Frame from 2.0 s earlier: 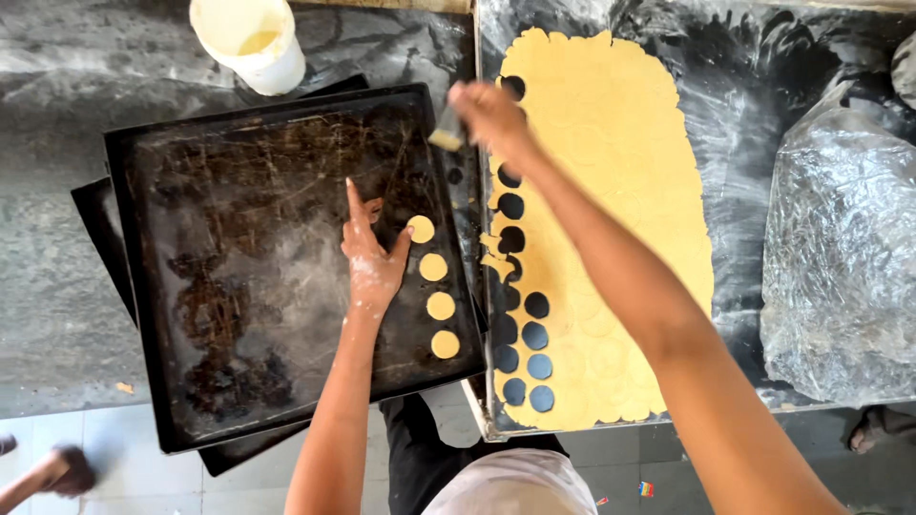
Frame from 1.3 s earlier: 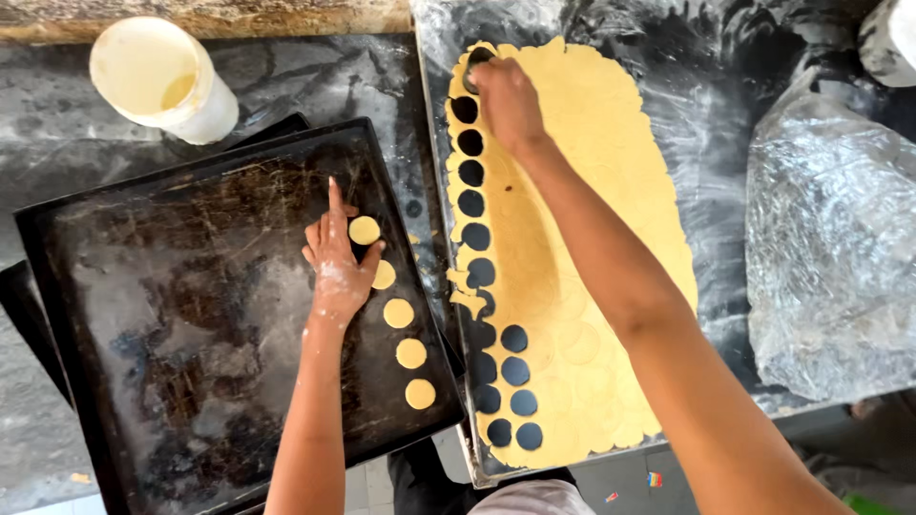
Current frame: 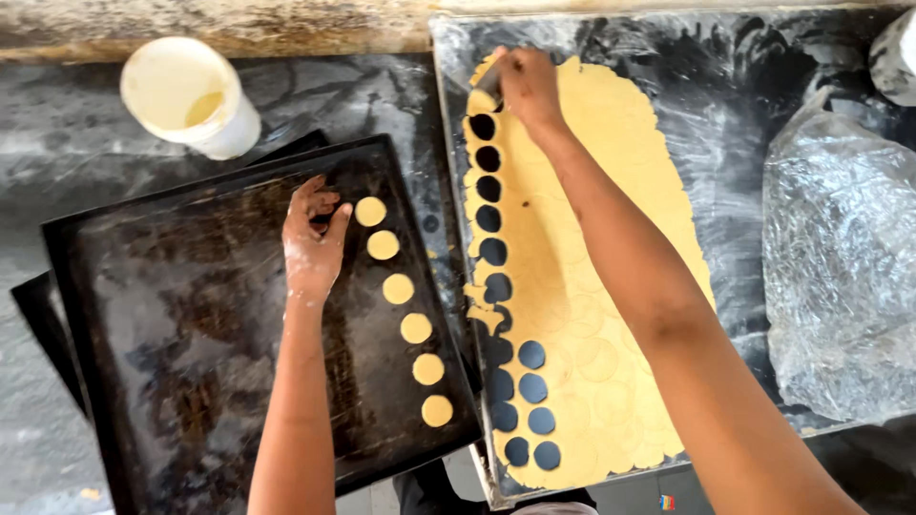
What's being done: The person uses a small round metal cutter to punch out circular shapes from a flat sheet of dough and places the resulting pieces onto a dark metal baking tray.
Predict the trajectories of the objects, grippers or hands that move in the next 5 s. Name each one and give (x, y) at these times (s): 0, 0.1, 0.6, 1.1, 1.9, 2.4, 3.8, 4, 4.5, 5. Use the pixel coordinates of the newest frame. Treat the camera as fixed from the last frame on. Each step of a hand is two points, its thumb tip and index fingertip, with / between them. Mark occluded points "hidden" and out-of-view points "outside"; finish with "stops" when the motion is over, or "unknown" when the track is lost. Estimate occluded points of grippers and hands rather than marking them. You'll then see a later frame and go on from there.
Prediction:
small round metal cutter: (490, 86) (433, 109) (531, 270) (618, 429) (441, 384) (604, 328) (509, 253) (447, 284) (568, 271) (471, 221)
round yellow dough piece: (481, 102) (426, 126) (346, 192) (355, 177) (342, 178) stops
round yellow dough piece: hidden hidden hidden hidden hidden (410, 444) (386, 458) stops
round yellow dough piece: hidden hidden hidden hidden hidden hidden hidden (441, 327) (378, 378) (363, 363)
left hand: (346, 209)/(320, 180) (340, 204)/(313, 176) (359, 197)/(329, 152) (369, 214)/(344, 179) (345, 438)/(324, 404) (415, 428)/(404, 410) (353, 404)/(335, 382) (346, 395)/(323, 371) (384, 354)/(370, 334) (330, 338)/(287, 307)
right hand: (491, 52)/(502, 81) (442, 78)/(447, 106) (548, 276)/(540, 280) (622, 454)/(627, 445) (451, 375)/(446, 378) (612, 345)/(613, 336) (517, 260)/(517, 261) (463, 267)/(457, 274) (573, 282)/(574, 273) (474, 192)/(484, 210)

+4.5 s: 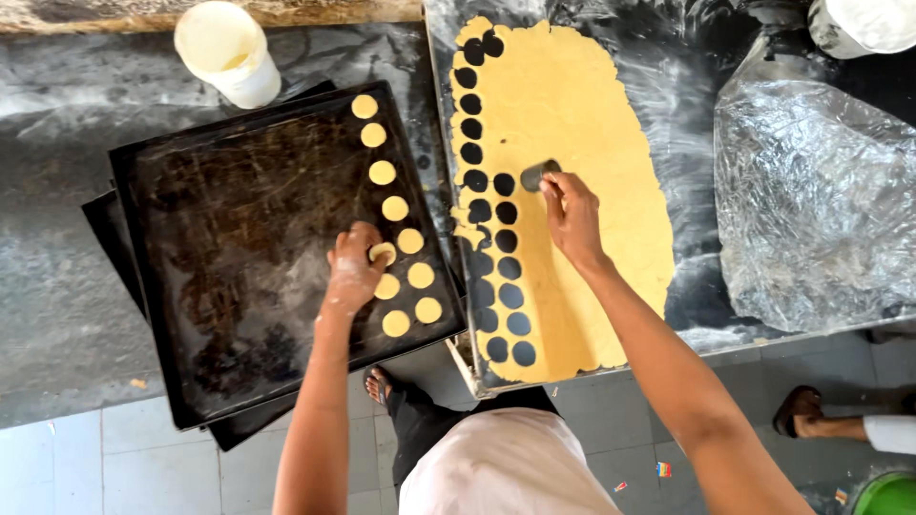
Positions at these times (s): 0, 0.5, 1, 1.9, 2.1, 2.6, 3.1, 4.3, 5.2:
small round metal cutter: (540, 176) (464, 146) (483, 164) (364, 166) (459, 131) (489, 94) (336, 111) (338, 87) (485, 59)
round yellow dough piece: hidden (461, 158) (358, 216) (372, 217) (365, 213) (361, 206) stops
round yellow dough piece: hidden hidden hidden (361, 193) (361, 193) (340, 180) (332, 171) (349, 180) (349, 180)
round yellow dough piece: hidden hidden hidden hidden hidden hidden (326, 123) (341, 147) (341, 147)
round yellow dough piece: hidden hidden hidden hidden hidden hidden hidden (326, 98) (338, 122)
left hand: (388, 255)/(377, 236) (345, 236)/(312, 207) (362, 217)/(348, 199) (399, 265)/(374, 219) (395, 256)/(364, 213) (346, 183)/(322, 172) (339, 182)/(315, 145) (323, 125)/(303, 109) (289, 267)/(267, 249)
right hand: (543, 184)/(545, 178) (466, 118)/(475, 137) (495, 164)/(494, 166) (363, 148)/(372, 151) (464, 135)/(472, 132) (499, 107)/(487, 94) (351, 101)/(354, 103) (341, 78)/(347, 86) (489, 26)/(500, 54)

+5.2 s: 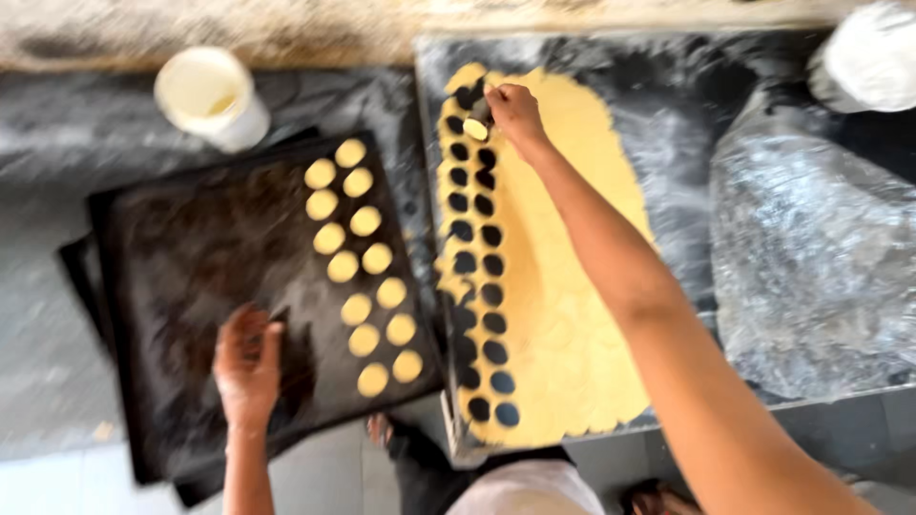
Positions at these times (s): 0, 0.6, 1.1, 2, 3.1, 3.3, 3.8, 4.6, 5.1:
small round metal cutter: (479, 117) (482, 299) (561, 440) (395, 298) (525, 359) (384, 322) (503, 350) (407, 286) (504, 245)
round yellow dough piece: (475, 129) (339, 387) (354, 400) (345, 381) stops
round yellow dough piece: hidden hidden hidden hidden (516, 377) (461, 356) (330, 306) stops
round yellow dough piece: hidden hidden hidden hidden hidden hidden hidden (394, 297) (439, 373)
left hand: (272, 324)/(251, 305) (356, 383)/(337, 361) (346, 381)/(336, 367) (373, 378)/(317, 322) (307, 330)/(287, 316) (303, 324)/(289, 313) (333, 301)/(322, 285) (284, 300)/(264, 281) (392, 344)/(386, 320)
right hand: (483, 87)/(494, 113) (501, 296)/(489, 307) (567, 464)/(563, 454) (408, 303)/(403, 301) (532, 337)/(528, 351) (400, 321)/(395, 318) (502, 362)/(505, 357) (420, 270)/(414, 290) (514, 245)/(513, 252)

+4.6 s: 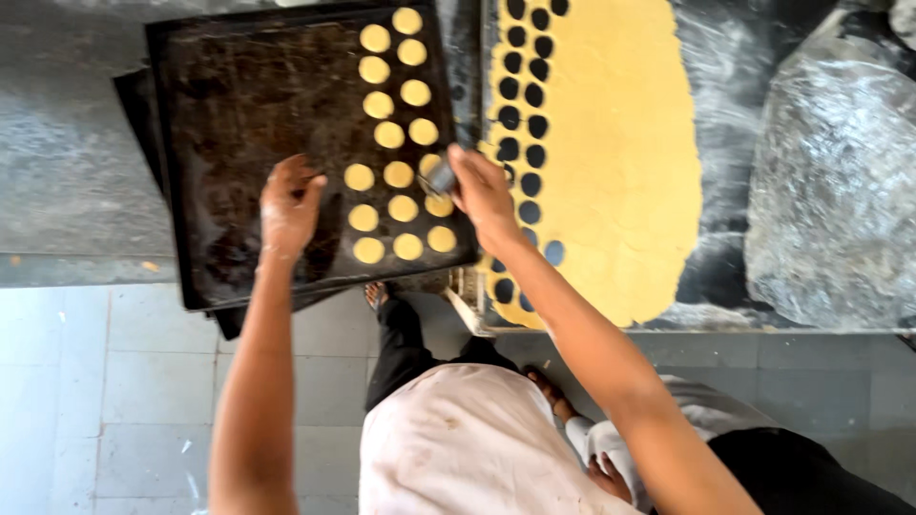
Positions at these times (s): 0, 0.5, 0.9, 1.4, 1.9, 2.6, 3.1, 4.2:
small round metal cutter: (442, 175) (543, 142) (625, 221) (599, 208) (597, 217) (629, 240) (608, 250) (369, 125)
round yellow dough piece: (429, 183) (465, 261) (438, 219) (401, 160) (337, 127) (361, 156) stops
left hand: (320, 182)/(302, 161) (422, 231)/(419, 207) (479, 269)/(491, 258) (410, 170)/(407, 152) (335, 126)/(336, 116) (546, 308)/(535, 260) (553, 292)/(523, 245) (338, 151)/(323, 130)
right hand: (458, 158)/(449, 180) (554, 140)/(550, 151) (639, 219)/(623, 234) (612, 207)/(600, 228) (604, 219)/(597, 233) (635, 245)/(627, 252) (612, 269)/(612, 257) (365, 115)/(384, 129)

